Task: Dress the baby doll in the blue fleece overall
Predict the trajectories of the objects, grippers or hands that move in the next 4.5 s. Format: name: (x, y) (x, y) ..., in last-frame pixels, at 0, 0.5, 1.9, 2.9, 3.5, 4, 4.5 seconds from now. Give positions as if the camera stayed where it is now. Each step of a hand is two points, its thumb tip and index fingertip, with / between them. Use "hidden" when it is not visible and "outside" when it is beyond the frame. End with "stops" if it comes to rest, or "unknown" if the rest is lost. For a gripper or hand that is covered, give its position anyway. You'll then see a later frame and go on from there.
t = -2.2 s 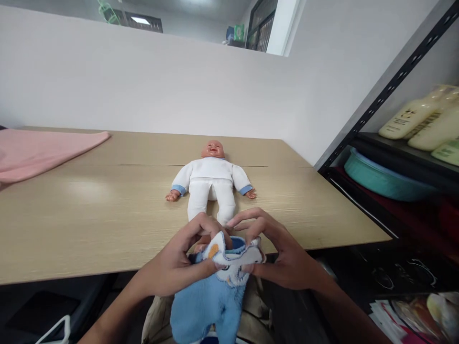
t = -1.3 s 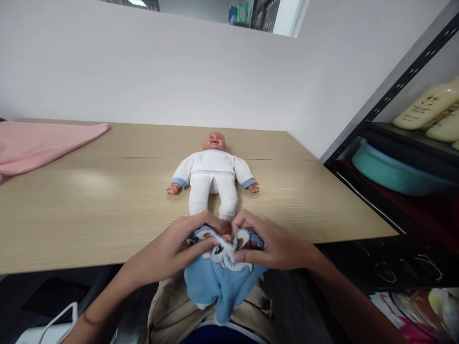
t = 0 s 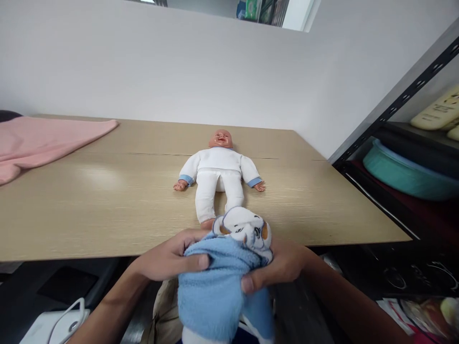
blue fleece overall: (224, 277) (226, 260) (223, 227) (223, 209) (224, 206) (223, 200) (229, 199)
left hand: (208, 266)/(223, 258) (202, 245)/(205, 264) (209, 202)/(208, 195) (209, 199)/(201, 186) (199, 194)/(198, 186) (202, 188)/(200, 184) (209, 160)/(208, 160)
right hand: (244, 295)/(216, 264) (235, 280)/(211, 261) (221, 207)/(216, 193) (219, 199)/(208, 187) (220, 194)/(212, 182) (220, 196)/(214, 179) (233, 181)/(231, 178)

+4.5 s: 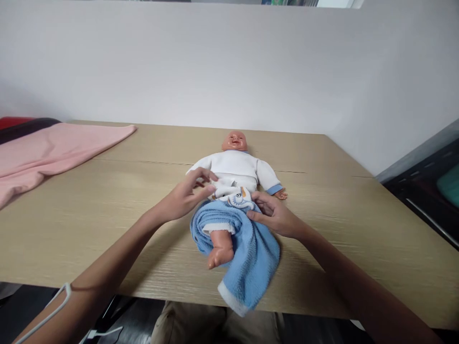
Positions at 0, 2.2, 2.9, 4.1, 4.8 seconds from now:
blue fleece overall: (240, 239) (247, 220) (242, 218) (248, 237) (252, 258)
left hand: (217, 184)/(217, 180) (235, 216)/(240, 209) (232, 217)/(237, 218) (244, 238)/(244, 233) (236, 245)/(248, 223)
right hand: (246, 213)/(244, 205) (262, 205)/(245, 215) (265, 203)/(261, 217) (264, 229)/(262, 218) (257, 266)/(262, 246)

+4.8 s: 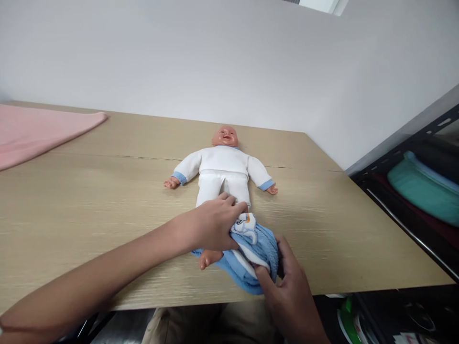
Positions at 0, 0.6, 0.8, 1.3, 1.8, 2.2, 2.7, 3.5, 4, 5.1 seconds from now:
blue fleece overall: (249, 252) (248, 247) (248, 247) (244, 245) (242, 231) (240, 229) (234, 224) (233, 216) (231, 208) (232, 193)
left hand: (232, 241)/(243, 218) (241, 236)/(251, 218) (238, 240)/(253, 216) (245, 230)/(255, 209) (248, 225)/(253, 215) (252, 230)/(244, 217) (224, 218)/(215, 204) (211, 213)/(210, 211) (209, 196)/(205, 194) (207, 175)/(205, 178)
right hand: (255, 259)/(257, 239) (264, 252)/(265, 241) (267, 254)/(267, 241) (256, 247)/(256, 233) (262, 231)/(266, 221) (259, 231)/(255, 219) (261, 200)/(260, 202) (252, 190)/(248, 188) (246, 189)/(246, 186) (250, 175)/(242, 174)

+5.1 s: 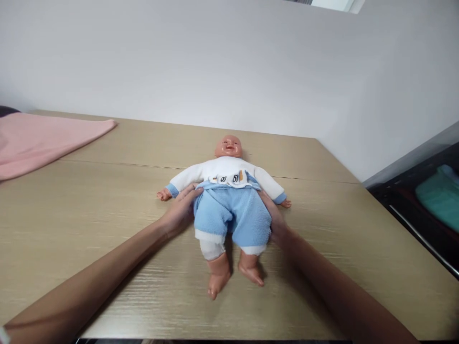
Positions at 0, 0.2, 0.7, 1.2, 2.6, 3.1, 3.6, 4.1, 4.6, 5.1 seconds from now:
blue fleece overall: (232, 208) (228, 209) (226, 203) (226, 204) (229, 209) (226, 208) (226, 209) (224, 213) (223, 214) (226, 211)
left hand: (206, 188)/(205, 190) (204, 186)/(202, 187) (208, 180)/(208, 180) (205, 185)/(206, 186) (207, 186)/(209, 186) (198, 172)/(206, 179) (205, 223)/(186, 197) (205, 285)/(191, 265) (259, 305)/(262, 262) (242, 268)/(234, 247)
right hand: (252, 189)/(244, 187) (255, 189)/(247, 186) (241, 178)/(239, 175) (255, 187)/(250, 188) unknown

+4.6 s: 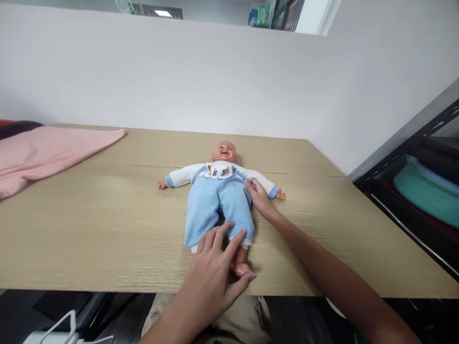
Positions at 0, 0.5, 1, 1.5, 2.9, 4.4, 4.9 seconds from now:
left hand: (248, 267)/(249, 232) (232, 236)/(226, 221) (200, 175)/(198, 176) (195, 174)/(193, 175) (196, 175)/(196, 172) unknown
right hand: (244, 180)/(243, 184) (249, 178)/(248, 180) (247, 180)/(244, 177) (246, 180)/(244, 178) (198, 157)/(191, 154) (220, 164)/(226, 163) (225, 164)/(228, 163)

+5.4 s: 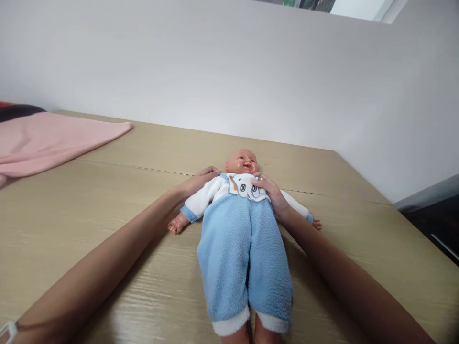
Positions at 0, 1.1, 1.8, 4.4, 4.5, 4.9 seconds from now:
blue fleece overall: (245, 243) (251, 241) (249, 246) stops
left hand: (221, 169)/(215, 173) (215, 189)/(210, 183) (274, 197)/(268, 188) (269, 176)/(267, 176) (268, 176)/(267, 173) (261, 177)/(266, 173)
right hand: (249, 180)/(253, 178) (261, 191)/(262, 190) (305, 227)/(308, 213) unknown

